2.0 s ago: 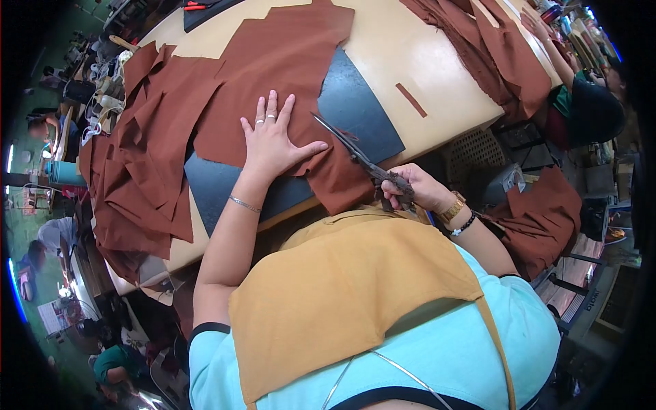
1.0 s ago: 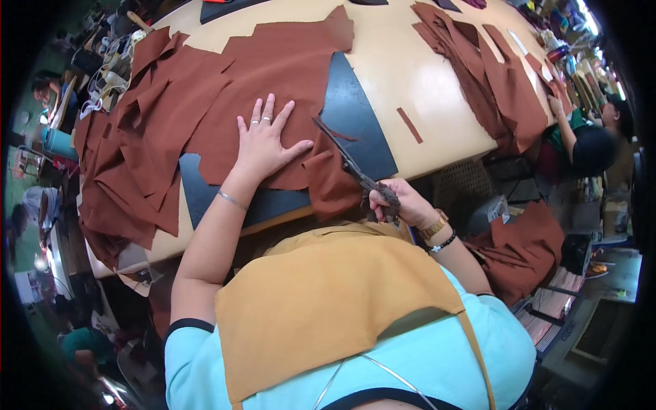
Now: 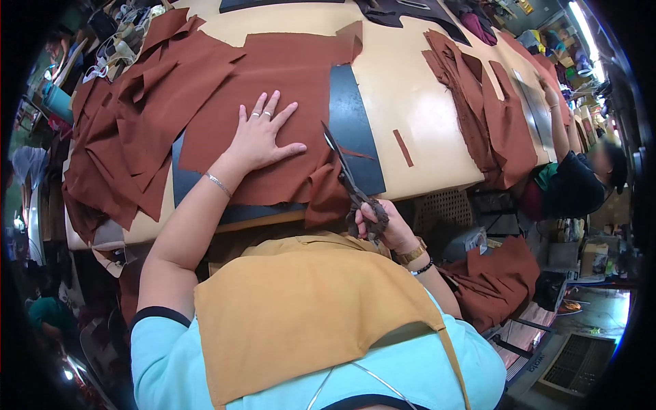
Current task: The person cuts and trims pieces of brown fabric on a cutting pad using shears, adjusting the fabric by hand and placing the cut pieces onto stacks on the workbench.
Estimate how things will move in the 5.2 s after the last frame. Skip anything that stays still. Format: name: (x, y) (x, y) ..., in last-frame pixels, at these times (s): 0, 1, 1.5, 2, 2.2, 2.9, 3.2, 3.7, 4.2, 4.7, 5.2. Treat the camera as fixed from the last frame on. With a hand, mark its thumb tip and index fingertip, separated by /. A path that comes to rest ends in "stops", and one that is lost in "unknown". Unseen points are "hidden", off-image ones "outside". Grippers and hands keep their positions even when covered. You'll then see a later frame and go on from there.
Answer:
brown fabric piece with straps: (275, 118) (275, 132) (278, 131) (271, 140) (268, 143) (267, 147) (267, 146) (264, 150) (268, 145) (275, 142) (274, 150)
left hand: (300, 149)/(292, 105) (313, 167)/(297, 120) (308, 156)/(293, 111) unknown

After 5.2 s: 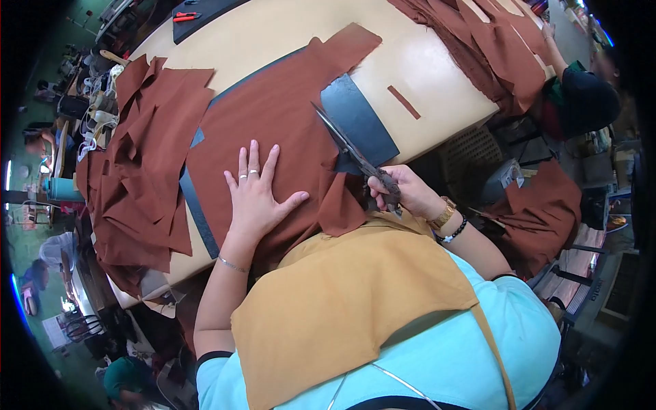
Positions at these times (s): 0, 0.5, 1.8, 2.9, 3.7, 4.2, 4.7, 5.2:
brown fabric piece with straps: (272, 152) (274, 158) hidden (281, 174) (284, 177) (287, 175) (293, 183) (289, 178)
left hand: (304, 195)/(274, 149) (292, 126)/(292, 84) unknown

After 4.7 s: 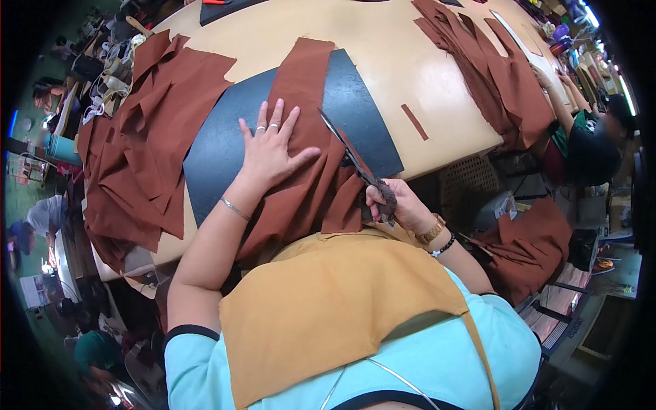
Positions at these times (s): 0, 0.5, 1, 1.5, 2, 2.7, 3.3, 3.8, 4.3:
brown fabric piece with straps: (297, 182) (293, 177) (307, 184) (309, 182) (310, 181) (321, 181) (329, 178) (333, 179) (333, 182)
left hand: (313, 150)/(295, 109) (306, 135)/(300, 90) (319, 147)/(299, 104) (312, 128)/(298, 106) (324, 143)/(305, 103) (325, 158)/(315, 116) (327, 179)/(324, 136) (313, 186)/(330, 152) (318, 193)/(327, 161)
right hand: (370, 188)/(372, 202) (369, 184)/(372, 199) (368, 187)/(371, 202) (370, 188)/(372, 202) (369, 183)/(369, 197) (368, 186)/(368, 201) (368, 184)/(365, 196) (369, 180)/(364, 194) (368, 173)/(364, 188)

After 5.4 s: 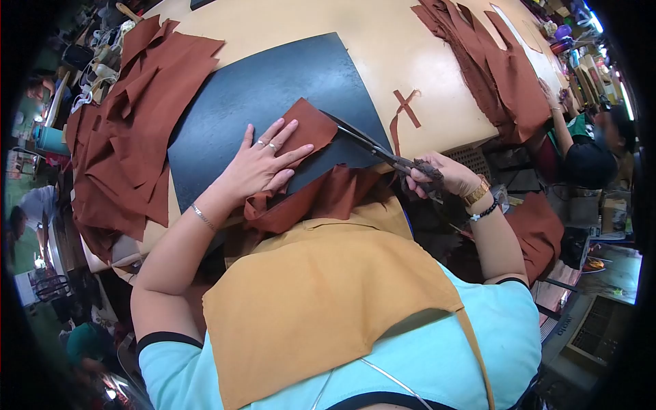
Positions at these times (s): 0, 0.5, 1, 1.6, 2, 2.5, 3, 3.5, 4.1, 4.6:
large metal shears: (390, 157) (394, 161) (385, 155) (375, 148) (364, 140) (361, 135) (451, 90) (445, 83) stops
brown fabric piece with straps: (305, 179) (305, 182) (305, 181) (304, 180) (303, 180) (306, 180) (279, 158) (266, 136) (257, 139) (242, 148)
right hand: (410, 173)/(413, 184) (410, 185)/(417, 191) (400, 176)/(406, 181) (390, 169)/(394, 177) (378, 157)/(386, 166) (372, 152)/(384, 161) (444, 98)/(437, 101) (441, 97)/(436, 103) (443, 92)/(437, 99) (442, 91)/(435, 98)

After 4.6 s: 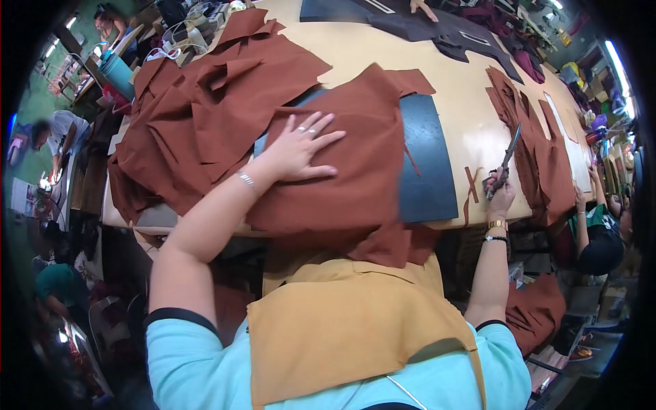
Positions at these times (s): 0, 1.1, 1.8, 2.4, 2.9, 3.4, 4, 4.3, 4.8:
large metal shears: (503, 166) (502, 164) (503, 164) (503, 174) (467, 226) (461, 226) (442, 230) (442, 235) (437, 236)
brown fabric piece with straps: (338, 169) (311, 131) (311, 112) (334, 116) (328, 132) (326, 130) stops
left hand: (334, 178)/(341, 135) (249, 84)/(250, 68) (390, 159)/(391, 124) (424, 192)/(428, 163) (403, 190)/(399, 138) (398, 194)/(396, 139) (404, 198)/(394, 139) (402, 196)/(402, 140) (403, 196)/(394, 137)
right hand: (500, 170)/(494, 175) (498, 171)/(493, 169) (497, 170)/(493, 169) (502, 181)/(495, 185) (485, 251)/(477, 261) (484, 250)/(469, 261) (463, 254)/(447, 265) (472, 254)/(444, 272) (447, 261)/(437, 270)

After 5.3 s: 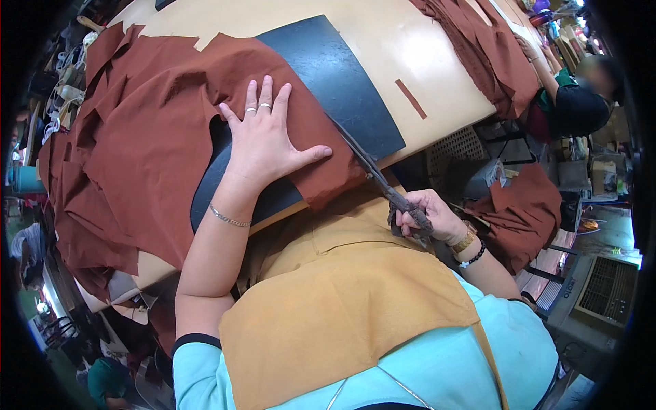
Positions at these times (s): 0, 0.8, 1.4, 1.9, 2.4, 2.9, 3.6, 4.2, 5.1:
large metal shears: (381, 181) (379, 175) (373, 169) (367, 162) (361, 155) (359, 155) (358, 154) (355, 151) (354, 143)
right hand: (398, 219)/(400, 223) (394, 211)/(396, 216) (387, 202)/(390, 207) (381, 195)/(382, 202) (373, 183)/(378, 196) (369, 180)/(372, 194) (367, 181)/(369, 193) (364, 175)/(366, 187) (363, 166)/(366, 182)

